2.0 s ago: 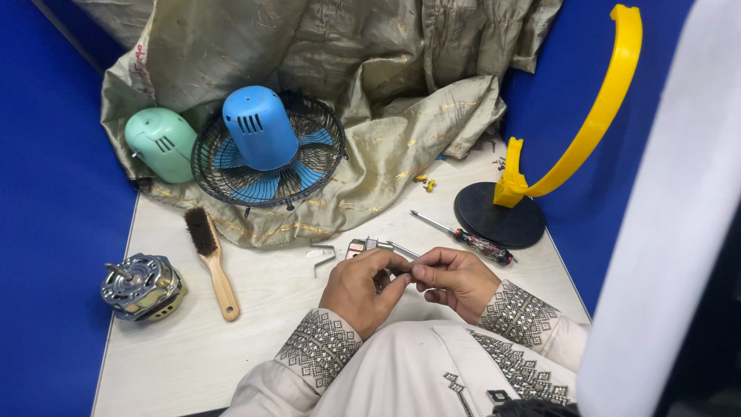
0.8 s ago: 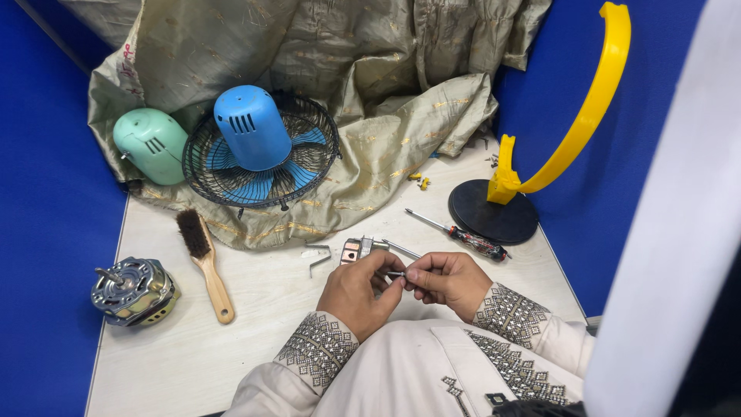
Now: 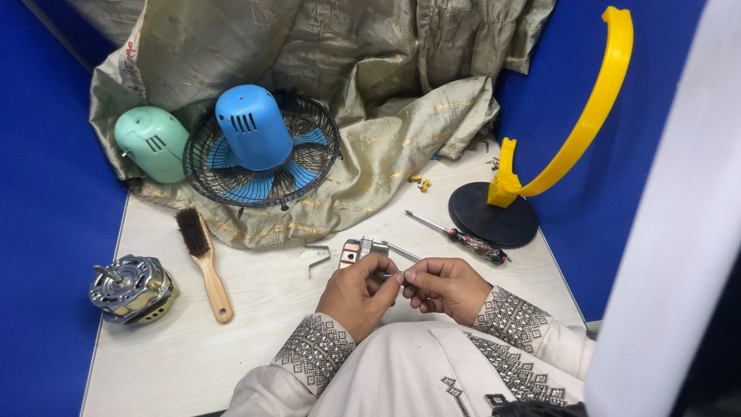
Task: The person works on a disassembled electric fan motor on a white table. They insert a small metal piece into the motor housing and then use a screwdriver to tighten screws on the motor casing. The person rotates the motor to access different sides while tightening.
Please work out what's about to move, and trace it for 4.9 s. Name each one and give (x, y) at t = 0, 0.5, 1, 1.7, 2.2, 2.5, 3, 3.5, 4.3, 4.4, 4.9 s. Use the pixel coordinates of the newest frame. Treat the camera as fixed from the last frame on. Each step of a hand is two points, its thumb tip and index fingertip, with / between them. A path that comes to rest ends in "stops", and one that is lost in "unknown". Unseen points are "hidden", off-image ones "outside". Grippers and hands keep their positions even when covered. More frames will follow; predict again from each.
right hand: (412, 273)/(405, 281) (413, 278)/(408, 274) (416, 278)/(414, 268) (413, 280)/(410, 276) (414, 280)/(412, 271) (410, 281)/(407, 277) (411, 281)/(410, 273) (417, 269)/(407, 280) (417, 267)/(404, 281) (412, 273)/(405, 284) (407, 286)/(414, 276)

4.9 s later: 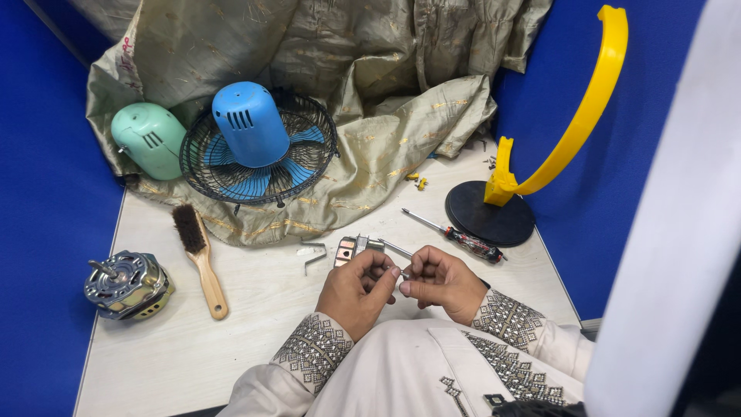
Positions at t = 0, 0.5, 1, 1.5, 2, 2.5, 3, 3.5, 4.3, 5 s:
right hand: (405, 284)/(412, 274) (415, 272)/(406, 277) (407, 274)/(403, 284) (404, 284)/(406, 279) (404, 278)/(398, 285) (403, 287)/(407, 279) (408, 278)/(404, 278) (409, 279)/(405, 278) (412, 274)/(405, 277) (406, 282)/(409, 273)

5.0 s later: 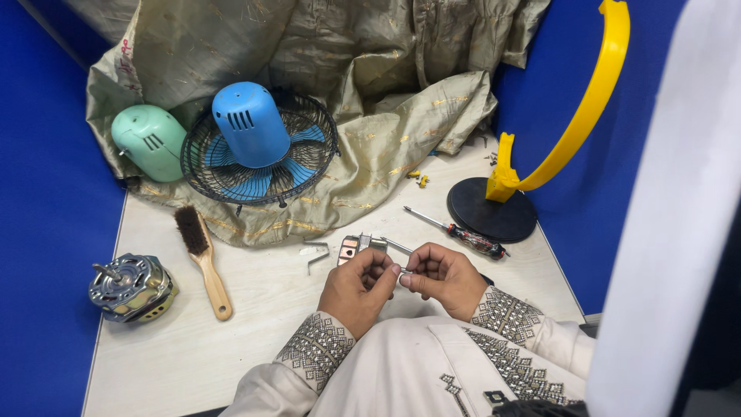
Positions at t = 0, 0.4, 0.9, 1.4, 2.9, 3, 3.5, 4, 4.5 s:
right hand: (405, 280)/(408, 271) (410, 266)/(404, 275) (407, 272)/(403, 274) (404, 276)/(399, 271) stops

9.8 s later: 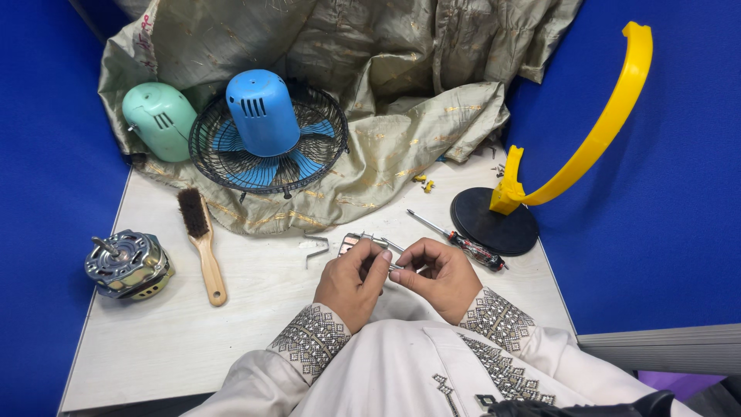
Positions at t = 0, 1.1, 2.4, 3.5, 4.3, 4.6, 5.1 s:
silver fan motor with copper windings: (355, 242) (355, 242) (355, 242) (360, 261) (363, 259) (365, 273) (369, 278)
long thin metal bolt: (395, 268) (393, 270) (392, 268) (379, 261) (383, 242) (383, 247) (390, 253)
left hand: (388, 255)/(383, 267) (385, 256)/(380, 273) (388, 257)/(383, 271) (342, 241)/(340, 238) (335, 235)/(333, 247) (342, 249)/(337, 260) (355, 250)/(346, 256)
right hand: (396, 275)/(400, 267) (394, 280)/(397, 272) (398, 278)/(395, 275) (381, 269)/(383, 261) (387, 246)/(385, 242) (391, 252)/(388, 254) (398, 257)/(396, 255)

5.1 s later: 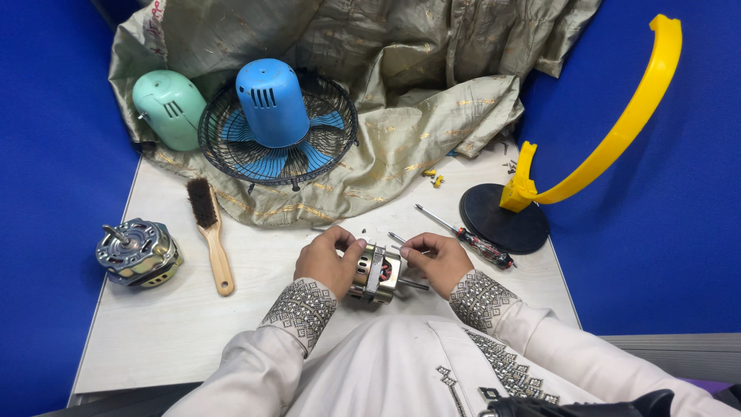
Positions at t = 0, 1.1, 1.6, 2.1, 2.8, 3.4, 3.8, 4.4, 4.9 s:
long thin metal bolt: (396, 248) (387, 252) (379, 249) stops
left hand: (360, 245)/(351, 250) (362, 248)/(352, 250) (361, 247)/(354, 248) (363, 243)/(361, 238) (371, 249)/(360, 251) (365, 248)/(361, 247) (366, 248)/(363, 245) (368, 246)/(367, 244) (367, 253)/(368, 240)
right hand: (404, 252)/(401, 250) (394, 254)/(394, 251) (392, 257)/(392, 257) (390, 264)/(390, 259) stops

